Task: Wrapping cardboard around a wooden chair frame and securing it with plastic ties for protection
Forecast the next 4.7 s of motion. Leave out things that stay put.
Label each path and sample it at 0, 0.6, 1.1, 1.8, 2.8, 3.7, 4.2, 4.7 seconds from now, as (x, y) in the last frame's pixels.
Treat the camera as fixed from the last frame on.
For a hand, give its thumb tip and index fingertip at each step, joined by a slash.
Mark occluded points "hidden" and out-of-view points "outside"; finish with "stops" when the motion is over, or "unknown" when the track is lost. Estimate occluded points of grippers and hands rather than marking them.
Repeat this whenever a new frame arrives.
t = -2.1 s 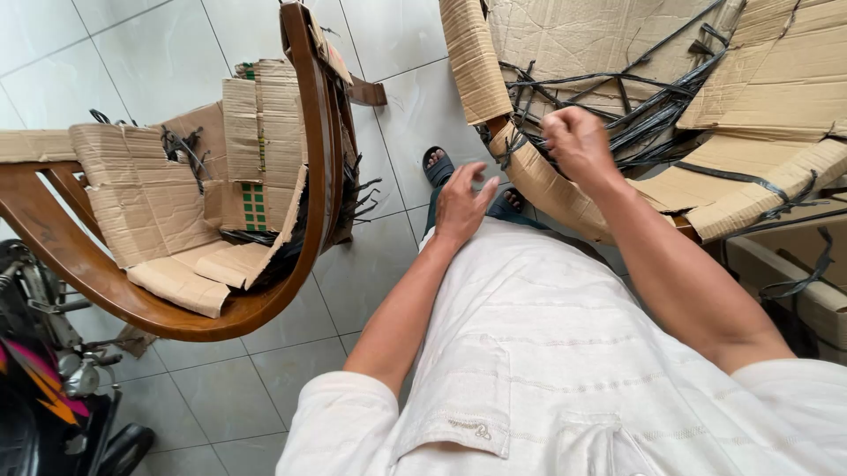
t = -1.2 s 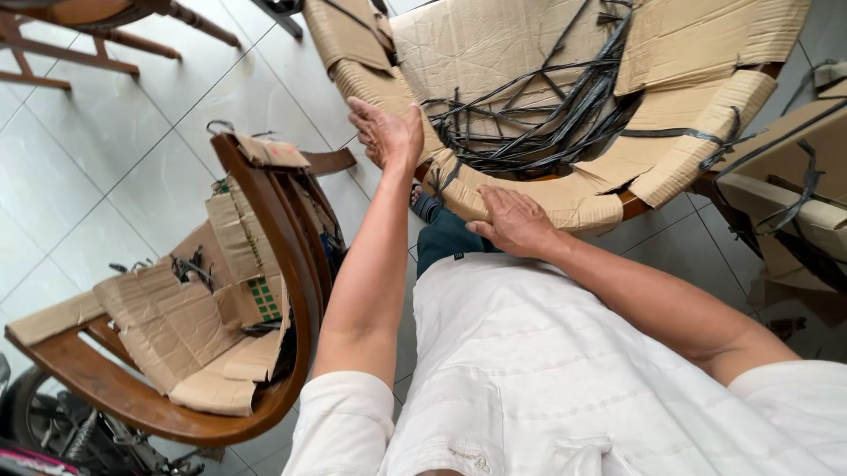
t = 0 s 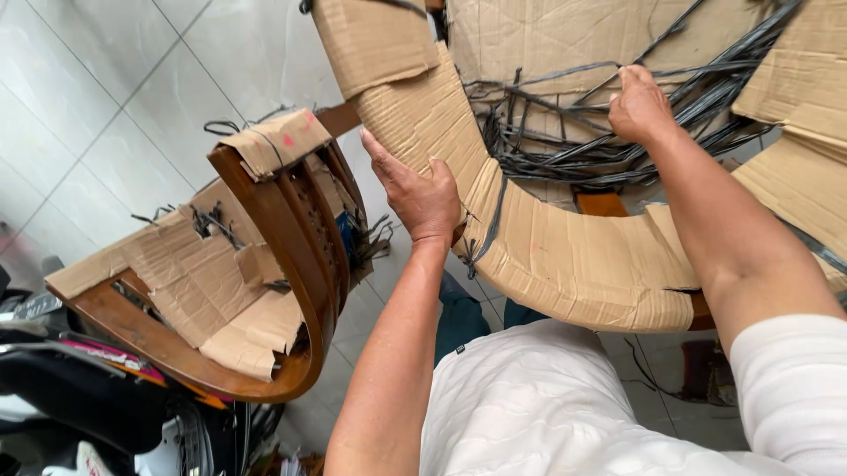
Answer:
black plastic tie: (589, 69) (690, 135) (677, 250) (710, 335) (467, 320) (403, 349) (663, 299) (527, 219)
left hand: (430, 165)/(359, 134) (435, 171)/(360, 133) (542, 300)/(480, 219) (420, 289)/(416, 304) (319, 219)/(354, 238) (382, 324)/(427, 273) (362, 224)/(384, 209) (374, 235)/(383, 230)
right hand: (613, 95)/(623, 69) (700, 215)/(707, 154) (701, 404)/(696, 316) (772, 423)/(803, 326) (539, 386)/(524, 335) (416, 353)/(396, 321) (716, 209)/(710, 182) (478, 128)/(476, 135)

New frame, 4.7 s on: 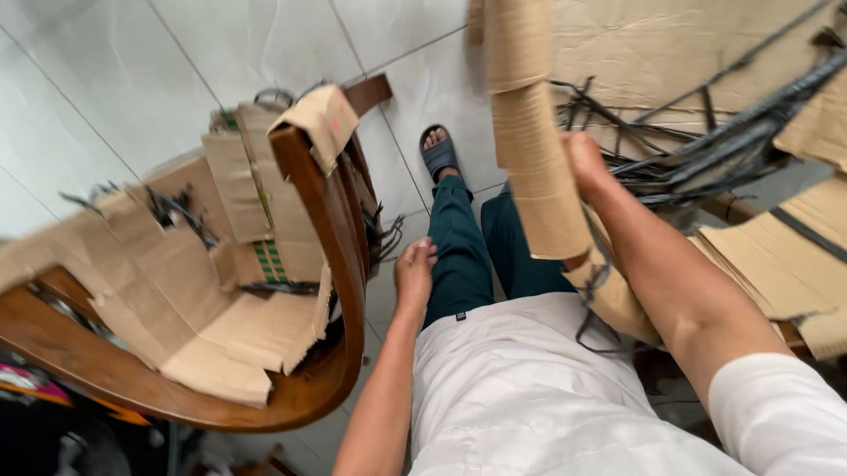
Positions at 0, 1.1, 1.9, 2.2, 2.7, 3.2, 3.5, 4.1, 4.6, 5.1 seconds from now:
black plastic tie: (596, 238) (510, 152) (531, 250) (592, 202) (605, 185) (608, 189) (593, 186) (607, 206) (582, 222) (584, 210)
left hand: (423, 244)/(429, 238) (525, 150)/(537, 150) (514, 254)/(526, 259) (629, 221)/(619, 229) (565, 188)/(591, 170) (556, 222)/(579, 200) (529, 186)/(573, 173) (576, 218)/(588, 216) (586, 231)/(587, 233) (588, 200)/(561, 222)
right hand: (553, 138)/(540, 144) (538, 143)/(537, 152) (630, 236)/(599, 218) (580, 220)/(566, 222) (590, 205)/(575, 210) (593, 204)/(582, 206) (576, 220)/(563, 226) (589, 221)/(582, 215) (585, 238)/(583, 230) (613, 242)/(596, 207)

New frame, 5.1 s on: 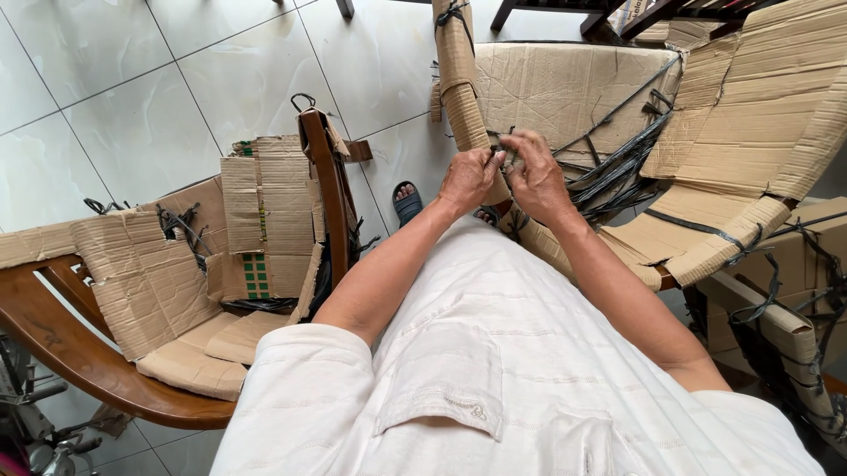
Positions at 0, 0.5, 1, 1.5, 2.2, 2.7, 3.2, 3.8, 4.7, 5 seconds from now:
black plastic tie: (498, 152) (503, 156) (484, 159) (488, 172) (497, 169) (490, 167) (505, 171) (495, 165) (484, 148) (494, 144)
left hand: (501, 150)/(488, 173) (495, 142)/(490, 167) (488, 132)/(492, 157) (471, 144)/(474, 136) (484, 174)/(483, 177) (475, 170)/(465, 185) (501, 169)/(501, 163) (499, 172)/(503, 170) (494, 143)/(494, 146) (494, 150)/(492, 132)
right hand: (516, 167)/(500, 138) (508, 166)/(504, 152) (496, 168)/(487, 164) (500, 175)/(492, 177) (497, 168)/(492, 169) (511, 164)/(511, 168) (526, 174)/(525, 183) (507, 142)/(500, 141) (500, 155)/(500, 156) (500, 154)/(500, 149)

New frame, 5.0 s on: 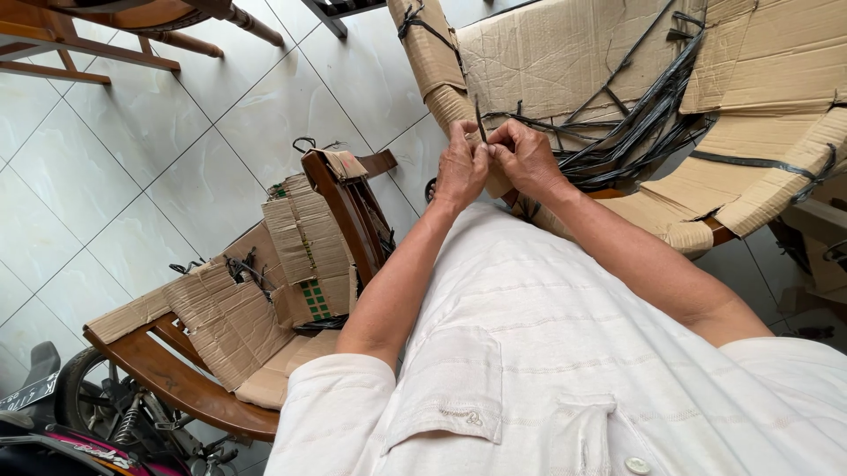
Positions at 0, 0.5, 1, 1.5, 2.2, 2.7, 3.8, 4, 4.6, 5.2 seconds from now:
black plastic tie: (483, 138) (481, 149) (495, 152) stops
left hand: (482, 145)/(476, 128) (486, 165)/(477, 127) (485, 160)/(489, 130) (481, 162)/(484, 158) (490, 164)/(482, 172) (479, 164)/(478, 166) (436, 296)/(426, 271) (465, 364)/(441, 316) (472, 353)/(473, 306) (442, 291)/(455, 267)
right hand: (490, 147)/(488, 142) (490, 154)/(482, 149) (495, 155)/(492, 155) (493, 158)/(493, 161) (491, 158)/(492, 159) (493, 145)/(495, 151) (634, 200)/(634, 210) (634, 200)/(635, 209) (639, 201)/(635, 207) (638, 201)/(633, 201)

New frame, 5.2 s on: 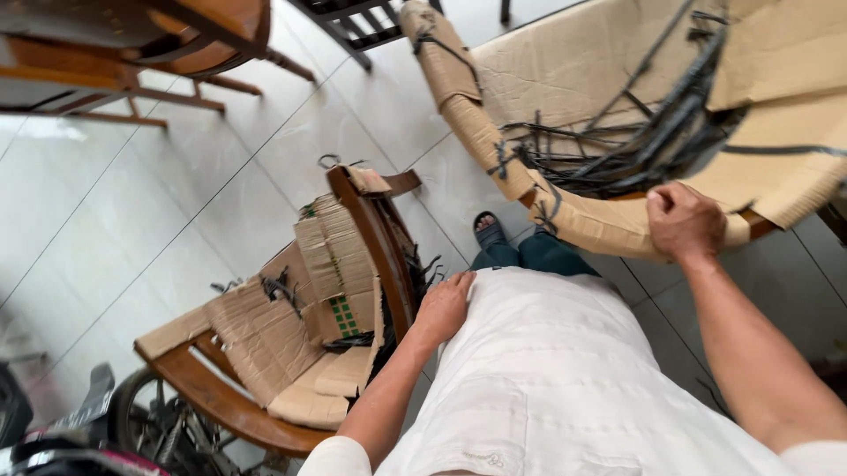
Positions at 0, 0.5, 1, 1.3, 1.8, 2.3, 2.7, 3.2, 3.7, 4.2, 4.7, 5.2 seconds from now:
cardboard-wrapped wooden armchair: (609, 126) (629, 123) (633, 116) (633, 107) (625, 116) (637, 105) (637, 111) (632, 114) (633, 107) (628, 107) (635, 104) (635, 104)
black plastic tie: hidden hidden hidden hidden hidden hidden hidden (669, 108) (709, 95) (791, 13) outside outside
left hand: (460, 296)/(473, 272) (557, 230)/(518, 220) (547, 204)/(510, 202) (550, 206)/(509, 199) (585, 208)/(536, 236) (585, 219)/(553, 237) (584, 224)/(549, 241) (584, 223)/(551, 242) (589, 219)/(553, 237) (588, 217)/(550, 236) (772, 118)/(752, 103) outside/(836, 101)
right hand: (659, 196)/(654, 197) (659, 196)/(657, 196) (748, 187)/(739, 177) (765, 188)/(758, 180) (818, 98)/(801, 93) (763, 42)/(747, 47) (719, 83)/(699, 83) (695, 106)/(677, 107) (730, 88)/(707, 89) (824, 14)/outside outside outside

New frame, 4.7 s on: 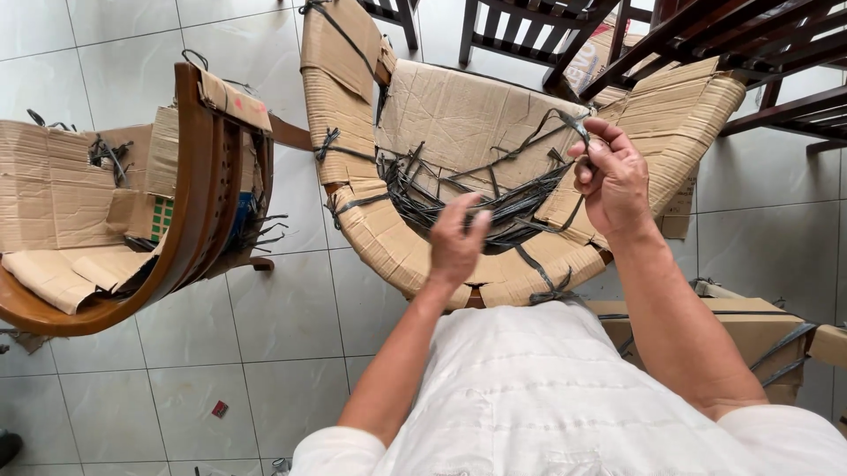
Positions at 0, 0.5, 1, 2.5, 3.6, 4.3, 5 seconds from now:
cardboard-wrapped wooden armchair: (476, 178) (476, 178) (476, 178) (476, 178) (473, 166) (467, 156) (480, 147)
black plastic tie: (577, 128) (583, 141) (570, 225) (585, 197) (674, 163) (676, 165) (676, 169)
left hand: (486, 215)/(482, 197) (535, 236)/(539, 232) (444, 176)/(457, 183) (577, 167)/(597, 175) (563, 184)/(544, 204) (554, 166)/(555, 181) (612, 96)/(618, 111)
right hand: (593, 144)/(592, 122) (599, 153)/(596, 134) (645, 238)/(635, 230) (605, 192)/(610, 183) (679, 167)/(679, 172) stops

